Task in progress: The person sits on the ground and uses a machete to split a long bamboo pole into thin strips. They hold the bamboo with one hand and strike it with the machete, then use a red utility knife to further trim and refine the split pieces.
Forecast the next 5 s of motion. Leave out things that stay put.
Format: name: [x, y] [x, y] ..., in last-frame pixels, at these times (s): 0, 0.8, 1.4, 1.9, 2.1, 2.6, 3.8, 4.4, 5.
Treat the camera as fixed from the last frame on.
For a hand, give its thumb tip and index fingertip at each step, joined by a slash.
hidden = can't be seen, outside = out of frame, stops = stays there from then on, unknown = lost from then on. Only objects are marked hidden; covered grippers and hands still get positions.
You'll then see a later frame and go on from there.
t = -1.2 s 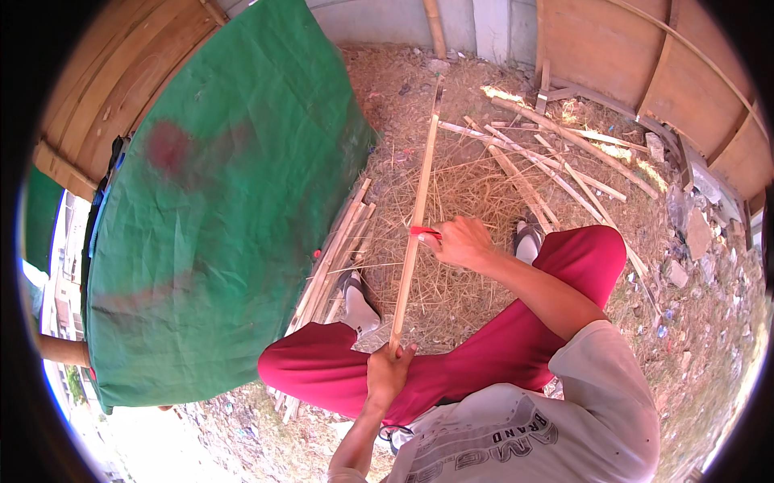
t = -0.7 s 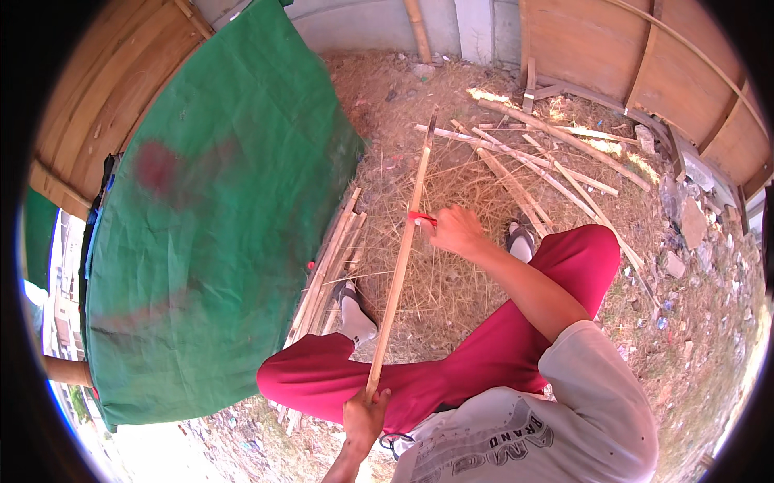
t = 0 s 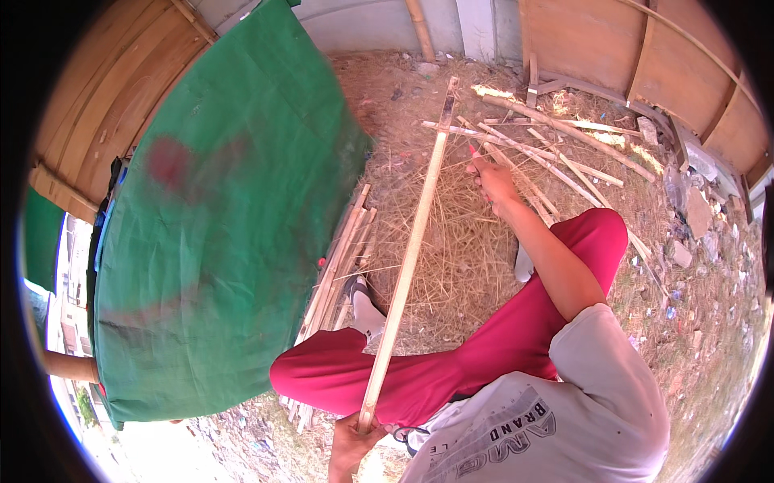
long thin bamboo strip: [415, 242] [407, 211] [399, 223] [398, 270] [398, 269] [412, 272] [418, 321] [360, 257] [470, 157]
red utility knife: [475, 156] [426, 252] [419, 264] [421, 231] [422, 233] [453, 186] [485, 183] [472, 170] [498, 152]
left hand: [388, 426]/[379, 429] [430, 308]/[408, 312] [410, 329]/[396, 329] [406, 353]/[395, 350] [398, 372]/[391, 372] [379, 429]/[369, 431] outside/[354, 470] [358, 439]/[345, 445] [383, 275]/[371, 271]
right hand: [473, 159]/[466, 172] [422, 257]/[428, 251] [418, 270]/[425, 264] [419, 247]/[426, 244] [423, 237]/[430, 235] [453, 191]/[464, 199] [487, 183]/[493, 185] [457, 182]/[467, 192] [480, 131]/[473, 139]

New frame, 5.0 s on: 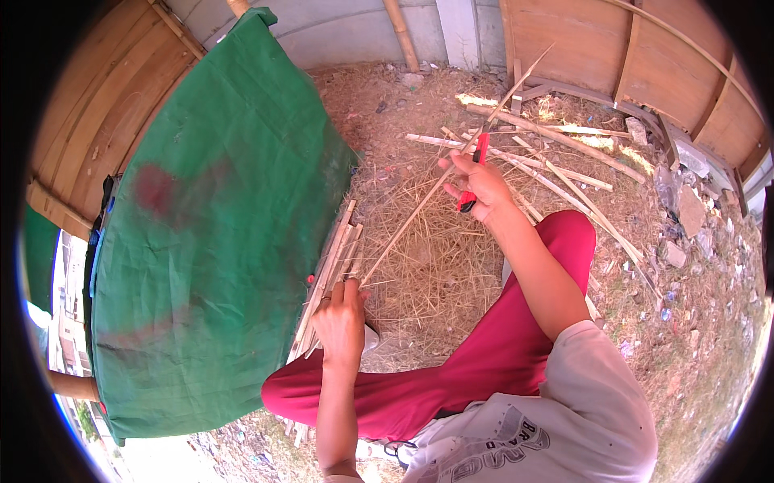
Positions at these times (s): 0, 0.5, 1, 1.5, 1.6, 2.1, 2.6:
long thin bamboo strip: [445, 176] [493, 161] [493, 163] [494, 168] [495, 168] [497, 166] [502, 163]
red utility knife: [475, 169] [526, 161] [526, 162] [530, 161] stops
left hand: [363, 298]/[350, 294] [371, 265]/[364, 251] [362, 266]/[358, 259] [346, 251]/[346, 247] [350, 252]/[350, 247] [355, 254]/[359, 256] [370, 257]/[367, 247]
right hand: [455, 149]/[450, 156] [519, 127]/[511, 124] [525, 123]/[519, 127] [531, 124]/[524, 127] stops

